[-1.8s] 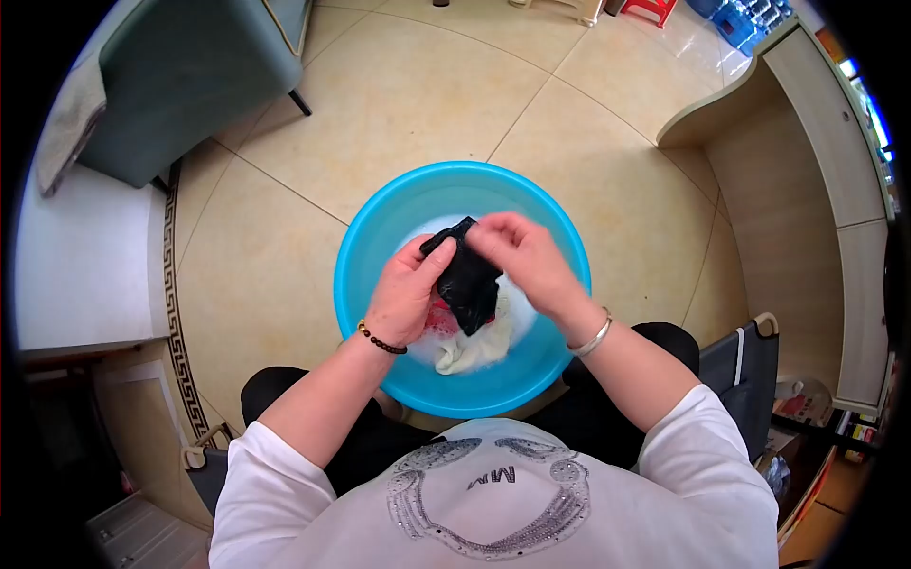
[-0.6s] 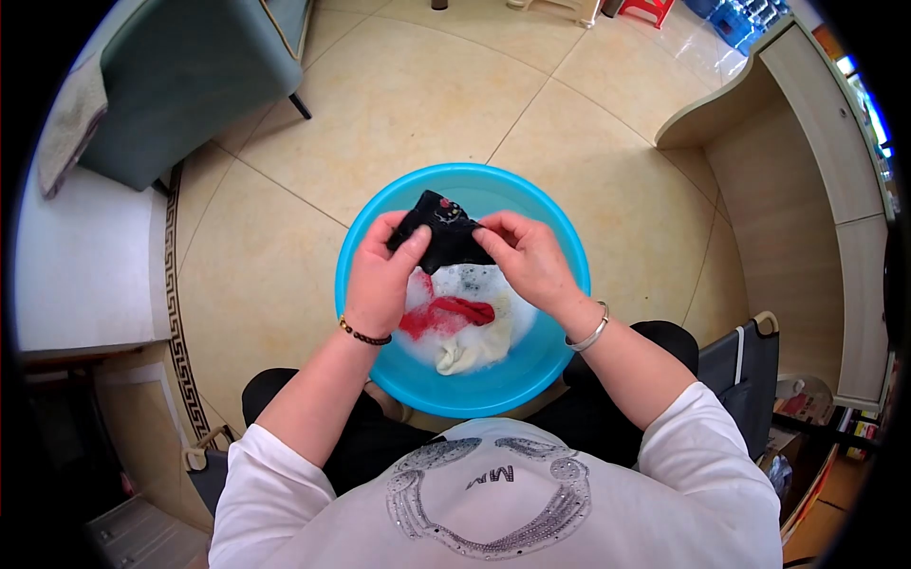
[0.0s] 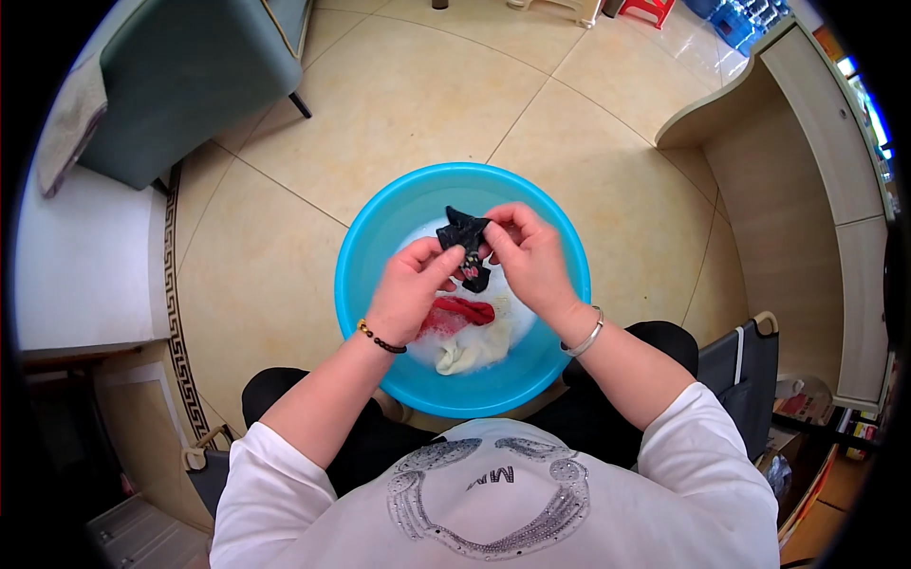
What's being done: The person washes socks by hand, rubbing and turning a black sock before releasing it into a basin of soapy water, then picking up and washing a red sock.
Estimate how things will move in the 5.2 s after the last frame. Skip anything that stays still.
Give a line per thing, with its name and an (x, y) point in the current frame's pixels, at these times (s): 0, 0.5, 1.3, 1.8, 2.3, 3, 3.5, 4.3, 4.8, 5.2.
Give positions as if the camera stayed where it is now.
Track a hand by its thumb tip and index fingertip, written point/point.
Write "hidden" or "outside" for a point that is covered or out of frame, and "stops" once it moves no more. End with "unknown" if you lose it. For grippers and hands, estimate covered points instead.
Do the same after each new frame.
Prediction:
black sock: (467, 245) (461, 264) (471, 245) (471, 277) (482, 272) (476, 243) (462, 260) (460, 280) (455, 258) (462, 271)
left hand: (458, 252)/(461, 258) (452, 260)/(458, 246) (449, 248)/(467, 237) (455, 252)/(456, 247) (456, 246)/(463, 241) (449, 247)/(455, 241) (469, 273)/(464, 250) (461, 274)/(469, 260) (436, 248)/(444, 241) (448, 246)/(456, 239)
right hand: (485, 229)/(484, 225) (458, 254)/(456, 236) (463, 258)/(468, 227) (472, 234)/(471, 242) (488, 216)/(485, 218) (495, 213)/(484, 211) (465, 249)/(468, 242) (467, 269)/(466, 258) (489, 245)/(491, 241) (468, 246)/(465, 243)

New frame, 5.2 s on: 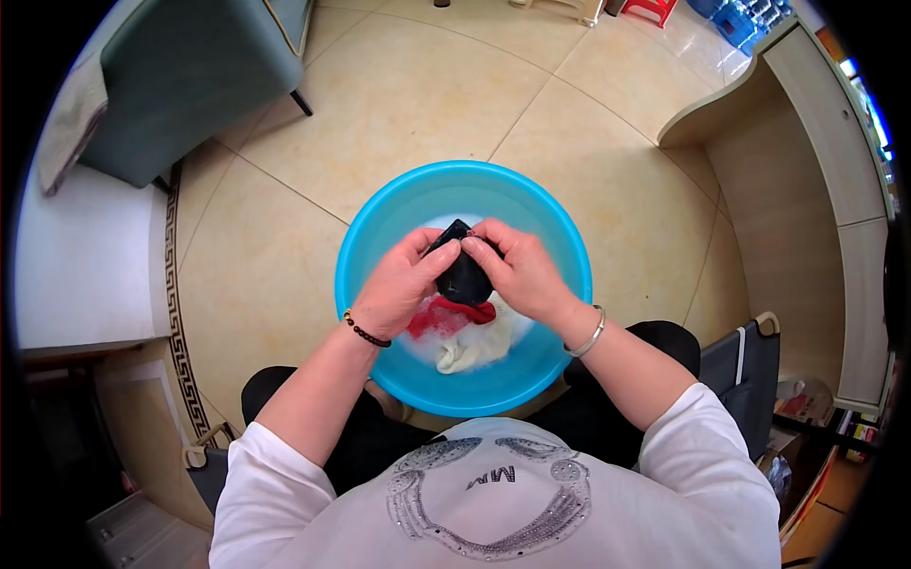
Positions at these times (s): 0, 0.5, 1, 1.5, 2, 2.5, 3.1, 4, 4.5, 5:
black sock: (463, 270) (455, 263) (463, 280) (485, 264) (470, 270) (463, 272) (467, 280) (480, 286) (463, 268) (469, 267)
left hand: (449, 245)/(456, 238) (427, 232)/(437, 230) (453, 252)/(458, 251) (435, 236)/(440, 233) (437, 239)/(437, 235) (434, 241)/(436, 214) (451, 244)/(456, 261) (463, 266)/(462, 254) (439, 242)/(452, 255) (446, 251)/(456, 248)
right hand: (469, 245)/(465, 242) (466, 255)/(477, 264) (470, 245)/(470, 251) (487, 222)/(474, 241) (472, 252)/(465, 237) (473, 245)/(464, 244) (468, 242)/(470, 248) (475, 238)/(477, 258) (464, 255)/(465, 259) (472, 238)/(468, 252)

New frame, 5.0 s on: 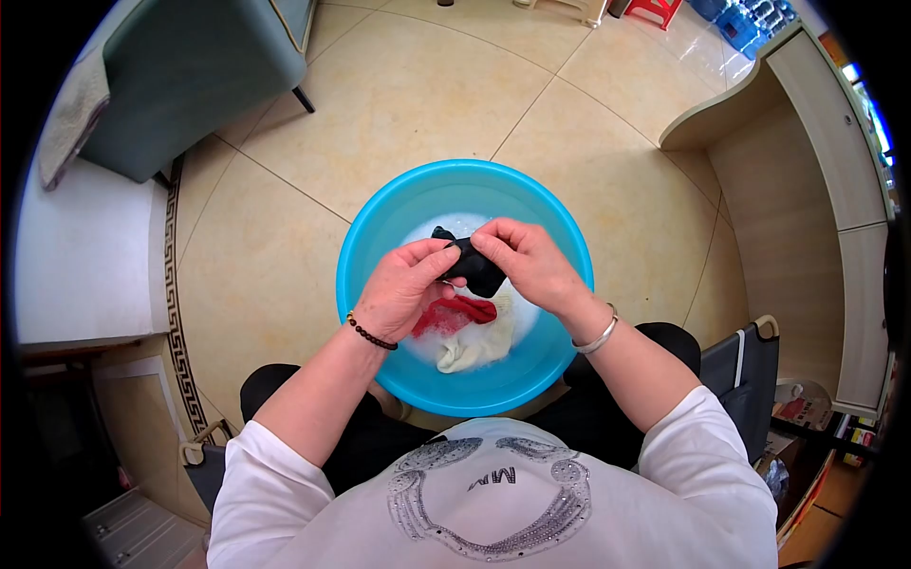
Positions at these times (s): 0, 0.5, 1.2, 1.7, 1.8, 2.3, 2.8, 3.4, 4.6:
black sock: (473, 266) (465, 259) (466, 254) (458, 251) (457, 253) (453, 243) (470, 248) (446, 264) (450, 232)
left hand: (451, 249)/(460, 247) (451, 252)/(464, 244) (449, 241)/(455, 244) (421, 233)/(441, 231) (424, 233)/(441, 231) (437, 240)/(438, 211) (469, 261)/(468, 251) (423, 230)/(426, 253) (461, 255)/(447, 210)
right hand: (476, 237)/(472, 251) (472, 255)/(476, 243) (475, 238)/(474, 235) (475, 246)/(468, 245) (475, 248)/(465, 238) (475, 259)/(465, 227) (479, 244)/(481, 250) (461, 278)/(459, 229) (479, 240)/(468, 225)

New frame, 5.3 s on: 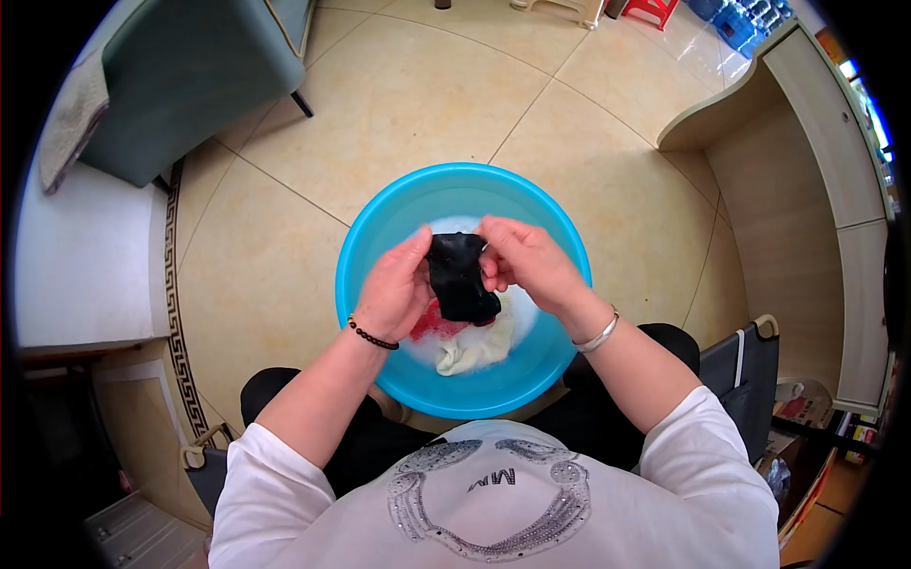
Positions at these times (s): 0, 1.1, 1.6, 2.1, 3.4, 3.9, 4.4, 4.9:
black sock: (460, 277) (474, 284) (486, 281) (486, 264) (488, 301) (478, 258) (465, 274) (472, 275)
left hand: (419, 227)/(455, 237) (438, 238)/(459, 238) (445, 223)/(492, 231) (462, 247)/(466, 232) (483, 290)/(481, 261) (447, 245)/(451, 231) (442, 238)/(456, 254) (448, 245)/(462, 247)
right hand: (483, 223)/(474, 248) (476, 254)/(471, 249) (525, 207)/(498, 239) (502, 228)/(491, 235) (475, 241)/(471, 249) (491, 222)/(485, 234) (457, 262)/(467, 256) (480, 229)/(481, 268)

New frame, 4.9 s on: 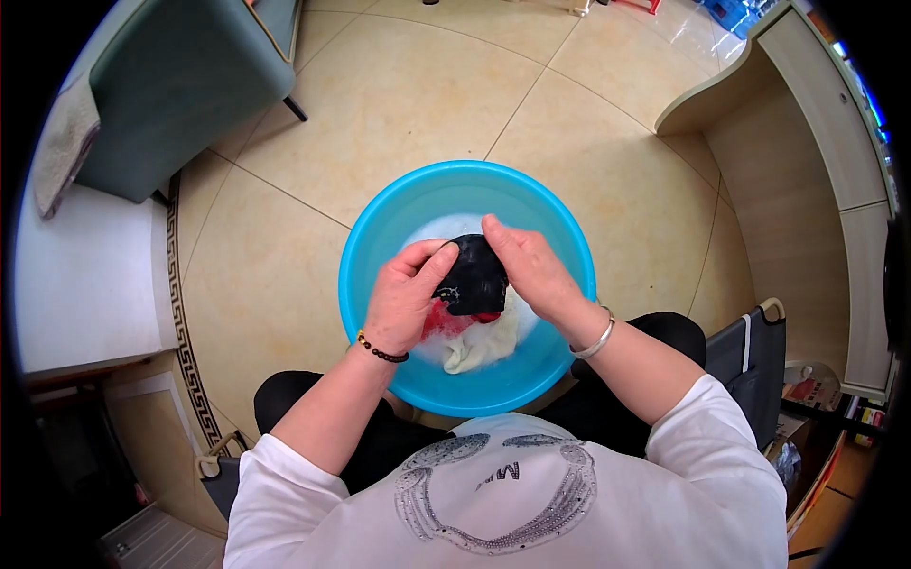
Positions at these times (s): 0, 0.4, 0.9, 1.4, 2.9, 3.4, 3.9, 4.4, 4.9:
black sock: (473, 276) (470, 283) (467, 292) (460, 271) (479, 274) (500, 299) stops
red sock: (453, 320) (453, 320) (453, 320) (453, 320) (440, 264) (458, 258) (441, 262) (450, 265) (447, 285)
left hand: (446, 247)/(461, 248) (440, 244)/(461, 258) (447, 251)/(457, 261) (426, 238)/(442, 242) (424, 257)/(436, 243) (453, 249)/(454, 223) (402, 253)/(406, 259) (420, 255)/(418, 264) (444, 244)/(463, 248)
right hand: (478, 229)/(482, 268) (474, 238)/(479, 258) (468, 250)/(472, 271) (468, 259)/(469, 255) (497, 297)/(493, 280) (473, 266)/(471, 243) (430, 289)/(428, 255) (465, 304)/(456, 294) (448, 266)/(450, 273)

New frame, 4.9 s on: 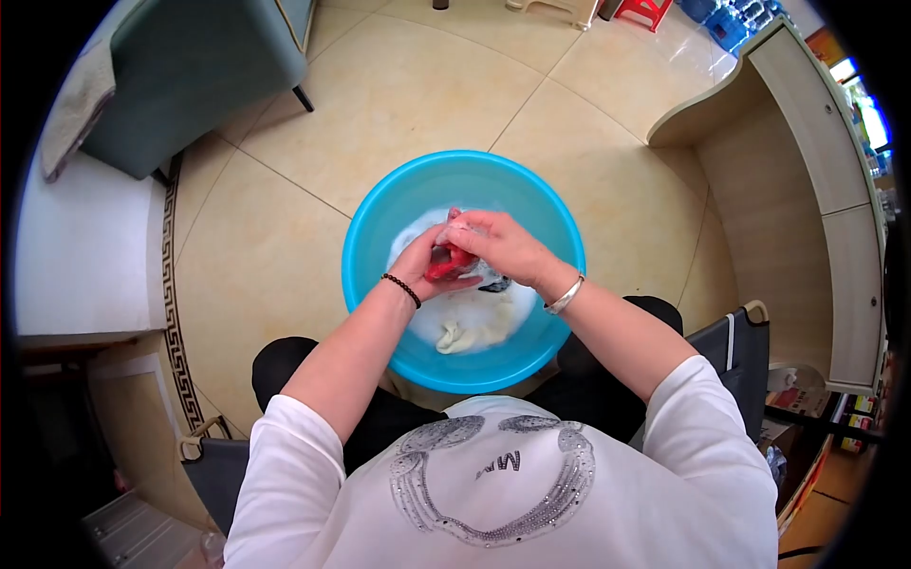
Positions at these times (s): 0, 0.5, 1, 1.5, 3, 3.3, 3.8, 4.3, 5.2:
red sock: (448, 259) (459, 237) (470, 225) (467, 258) (464, 228) (474, 234) (467, 235) (455, 223) (453, 221)
left hand: (446, 224)/(463, 231) (438, 202)/(466, 205) (459, 217)/(469, 223) (461, 229)/(466, 241) (416, 194)/(447, 185) (458, 218)/(475, 210) (468, 230)/(483, 214) (465, 231)/(469, 218) (469, 244)/(471, 229)
right hand: (452, 237)/(453, 247) (439, 262)/(446, 221) (455, 219)/(463, 229) (461, 225)/(463, 243) (491, 209)/(482, 213) (502, 201)/(493, 198) (500, 204)/(489, 201) (490, 226)/(489, 212) (492, 232)/(494, 222)

